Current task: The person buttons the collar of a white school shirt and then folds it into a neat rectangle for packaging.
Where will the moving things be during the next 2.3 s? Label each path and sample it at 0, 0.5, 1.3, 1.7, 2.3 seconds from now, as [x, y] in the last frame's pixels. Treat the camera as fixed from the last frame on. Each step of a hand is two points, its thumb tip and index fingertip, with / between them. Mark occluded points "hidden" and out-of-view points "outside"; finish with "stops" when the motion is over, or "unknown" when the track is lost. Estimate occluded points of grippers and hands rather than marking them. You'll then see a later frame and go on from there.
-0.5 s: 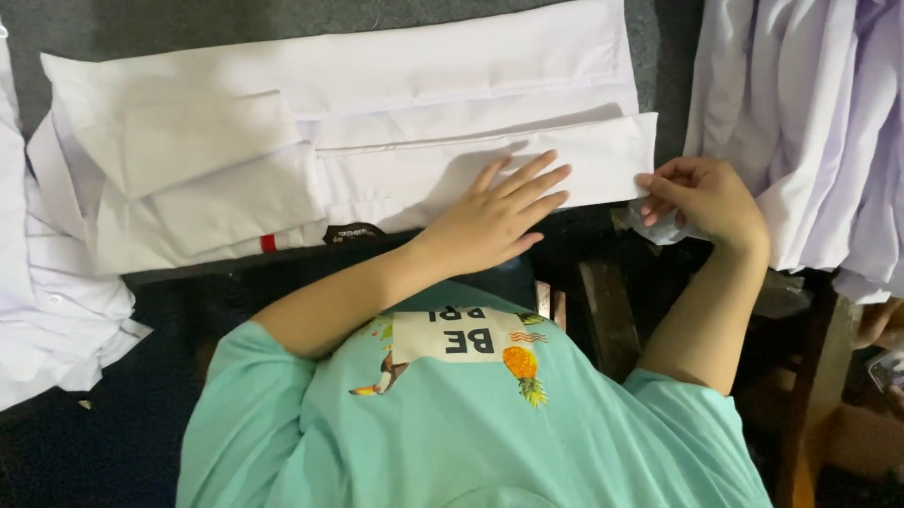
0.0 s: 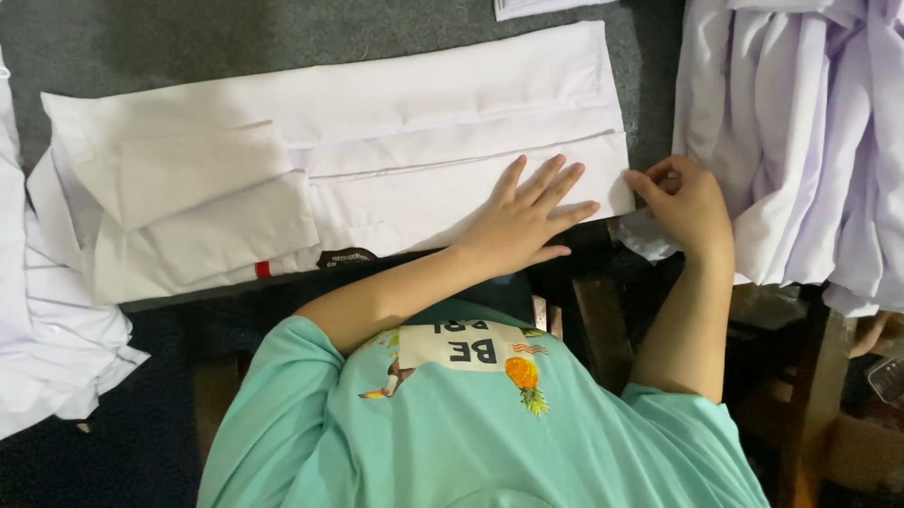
left hand: [566, 250]/[597, 204] [566, 221]/[584, 190] [381, 135]/[388, 130] [430, 146]/[422, 122] [419, 60]/[396, 65]
right hand: [629, 176]/[644, 182] [617, 143]/[632, 139] [602, 106]/[593, 93] [618, 80]/[617, 67] [578, 28]/[599, 31]

